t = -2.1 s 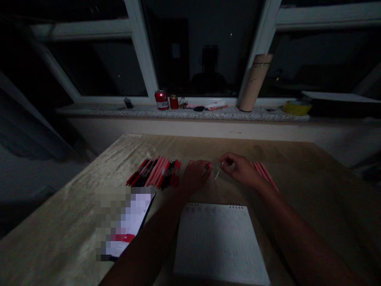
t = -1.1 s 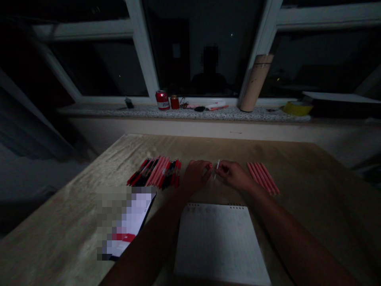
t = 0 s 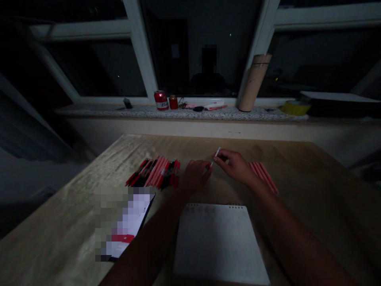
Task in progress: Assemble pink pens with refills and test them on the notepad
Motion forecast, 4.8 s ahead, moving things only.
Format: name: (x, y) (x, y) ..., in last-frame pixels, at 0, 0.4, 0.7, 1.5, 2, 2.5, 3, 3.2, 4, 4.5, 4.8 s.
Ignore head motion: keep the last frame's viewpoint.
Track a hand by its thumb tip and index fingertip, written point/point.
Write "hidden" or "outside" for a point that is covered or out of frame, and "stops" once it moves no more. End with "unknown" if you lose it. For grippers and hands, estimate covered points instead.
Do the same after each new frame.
left hand: (212, 169)/(211, 169) (212, 169)/(210, 169) (212, 169)/(210, 170) (212, 171)/(209, 172) (203, 169)/(204, 165) (202, 170)/(201, 169) (203, 169)/(202, 169) (204, 168)/(204, 168) (211, 153)/(213, 151) (213, 157)/(216, 155) (212, 158)/(214, 155)
right hand: (215, 159)/(214, 162) (212, 164)/(213, 167) (211, 165)/(210, 168) stops

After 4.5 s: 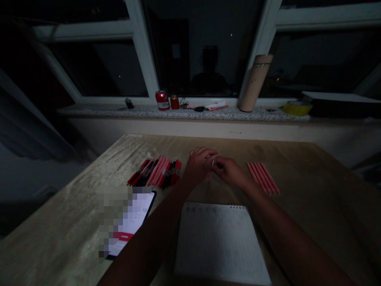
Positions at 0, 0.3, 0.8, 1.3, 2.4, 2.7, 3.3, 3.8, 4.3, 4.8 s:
left hand: (214, 157)/(217, 155) (213, 158)/(216, 155) (213, 158)/(215, 155) (213, 158)/(215, 155) (213, 158)/(215, 155) (213, 158)/(216, 155) (213, 158)/(216, 155) (213, 158)/(216, 156) (213, 158)/(215, 154) (199, 167)/(197, 170)

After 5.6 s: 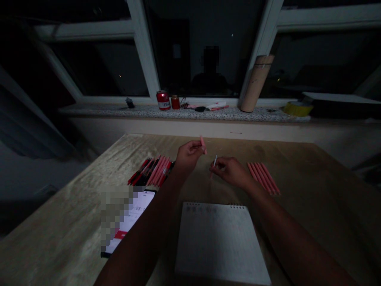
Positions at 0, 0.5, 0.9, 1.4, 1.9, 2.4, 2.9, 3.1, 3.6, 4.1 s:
pink pen rear barrel: (203, 145) (208, 143) (210, 147) (213, 150) (215, 152) stops
left hand: (206, 147)/(206, 147) (212, 148)/(210, 146) (214, 150)/(212, 148) (216, 155)/(214, 151) (218, 157)/(216, 155) (218, 159)/(217, 156) (216, 159)/(217, 162) (216, 160)/(218, 161) (219, 159)/(216, 156) (220, 161)/(216, 155)

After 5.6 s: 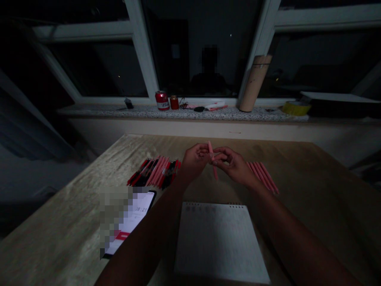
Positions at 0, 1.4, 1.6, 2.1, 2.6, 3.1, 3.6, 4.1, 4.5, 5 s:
pink pen rear barrel: (211, 150) (196, 161) (197, 161) (197, 161) (198, 162) (198, 161) (198, 162) (199, 161) stops
left hand: (214, 155)/(211, 150) (198, 162)/(195, 162) (199, 163)/(196, 162) (199, 163)/(195, 162) (198, 163)/(195, 162) (199, 163)/(196, 162) (199, 163)/(197, 162) (199, 163)/(197, 162) (199, 162)/(197, 162) (196, 159)/(198, 159)
right hand: (214, 162)/(213, 154) (220, 167)/(219, 168) (223, 165)/(223, 174) (220, 171)/(219, 166) (220, 170)/(222, 163) (222, 169)/(219, 174) (221, 170)/(218, 172) (219, 172)/(219, 168) (219, 171)/(219, 168) (223, 168)/(221, 167)

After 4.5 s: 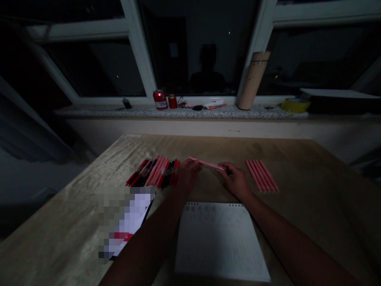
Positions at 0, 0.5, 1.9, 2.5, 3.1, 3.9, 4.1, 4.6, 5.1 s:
pink pen front barrel: (216, 167) (216, 165) (218, 167) (220, 167) (224, 161) stops
pink pen rear barrel: (198, 160) (201, 161) (202, 162) (204, 162) stops
right hand: (218, 170)/(218, 167) (222, 167)/(220, 165) (217, 172)/(216, 168) (219, 168)/(218, 168) (226, 163)/(227, 153) (226, 163)/(225, 156) (225, 163)/(225, 155) (222, 166)/(226, 155) (219, 169)/(225, 154)

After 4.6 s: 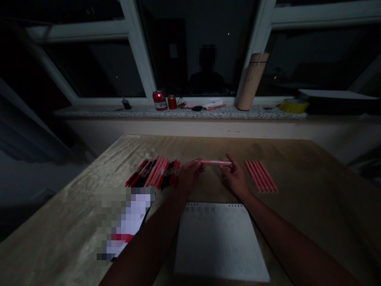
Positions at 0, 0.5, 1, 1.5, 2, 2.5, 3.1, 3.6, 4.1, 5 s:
right hand: (222, 166)/(225, 155) (219, 169)/(224, 154) (221, 168)/(225, 154) (218, 170)/(226, 152) (229, 162)/(227, 160) (230, 163)/(228, 163) (229, 164)/(227, 165) (230, 163)/(228, 164) (229, 163)/(226, 163) (229, 164)/(227, 161)

